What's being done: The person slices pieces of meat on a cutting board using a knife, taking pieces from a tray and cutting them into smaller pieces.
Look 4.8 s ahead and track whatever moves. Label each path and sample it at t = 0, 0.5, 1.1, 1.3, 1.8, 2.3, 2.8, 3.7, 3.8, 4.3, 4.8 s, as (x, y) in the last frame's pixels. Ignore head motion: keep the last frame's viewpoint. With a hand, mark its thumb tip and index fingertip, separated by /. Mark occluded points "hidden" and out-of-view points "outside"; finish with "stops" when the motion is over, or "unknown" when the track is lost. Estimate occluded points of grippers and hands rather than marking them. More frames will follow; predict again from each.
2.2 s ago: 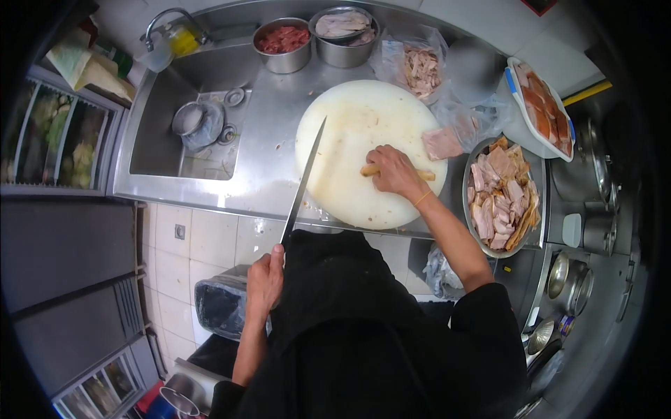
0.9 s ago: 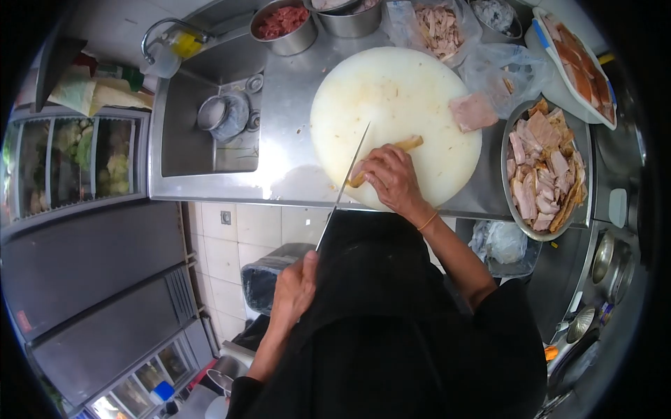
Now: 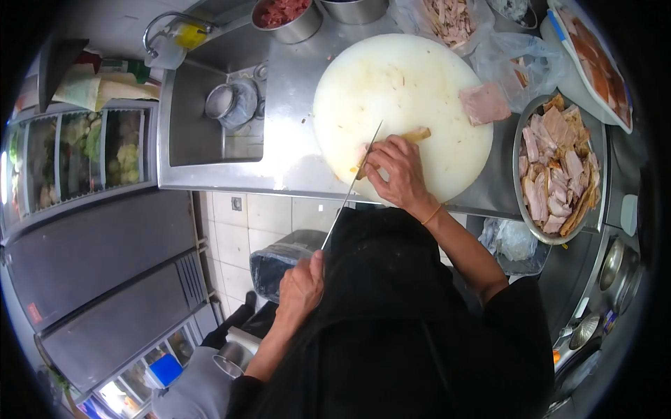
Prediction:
long knife with yellow handle: (344, 203) (324, 214) (303, 201) (313, 211) (324, 205) (330, 191) (331, 192) (349, 202) (347, 201) (348, 214) (357, 201)
small pink meat slice: hidden hidden (330, 143) (342, 150) (346, 152) (347, 152) (349, 139) stops
left hand: (318, 253)/(312, 271) (301, 243)/(315, 278) (282, 231)/(298, 265) (289, 244)/(297, 282) (299, 255)/(307, 274) (313, 238)/(315, 260) (310, 243)/(306, 260) (319, 251)/(317, 271) (320, 248)/(317, 270) (317, 267)/(313, 285) (332, 251)/(325, 269)
right hand: (370, 167)/(372, 162) (364, 149)/(363, 141) (342, 147)/(333, 137) (350, 148)/(340, 142) (349, 156)/(345, 147) (349, 155)/(348, 147) (378, 143)/(371, 137) (388, 167)/(381, 159) (387, 166)/(381, 157) (388, 166)/(386, 154) (387, 167)/(388, 157)

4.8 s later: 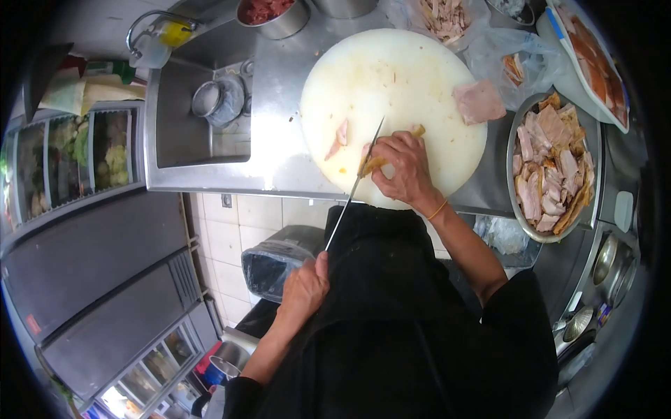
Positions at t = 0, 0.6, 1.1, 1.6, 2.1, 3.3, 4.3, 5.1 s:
long knife with yellow handle: (347, 202) (324, 211) (325, 219) (335, 214) (324, 214) (316, 224) (321, 197) (339, 226)
long strip of brown-skinned meat: (390, 154) (395, 162) (392, 166) (394, 163) (398, 162) (404, 161) (397, 167) (397, 161)
thin pink meat sliver: hidden hidden hidden hidden (364, 151) (357, 158) (344, 140) (344, 140)
left hand: (322, 254)/(317, 272) (298, 244)/(307, 280) (296, 247)/(305, 279) (304, 242)/(311, 275) (292, 244)/(303, 274) (287, 269)/(282, 286) (298, 245)/(298, 258) (302, 282)/(290, 297)
right hand: (377, 168)/(378, 157) (371, 162)/(368, 153) (390, 150)/(384, 145) (382, 147)/(376, 142) (375, 153)/(369, 138) (363, 159)/(360, 155) (393, 174)/(390, 164) (394, 172)/(395, 160)

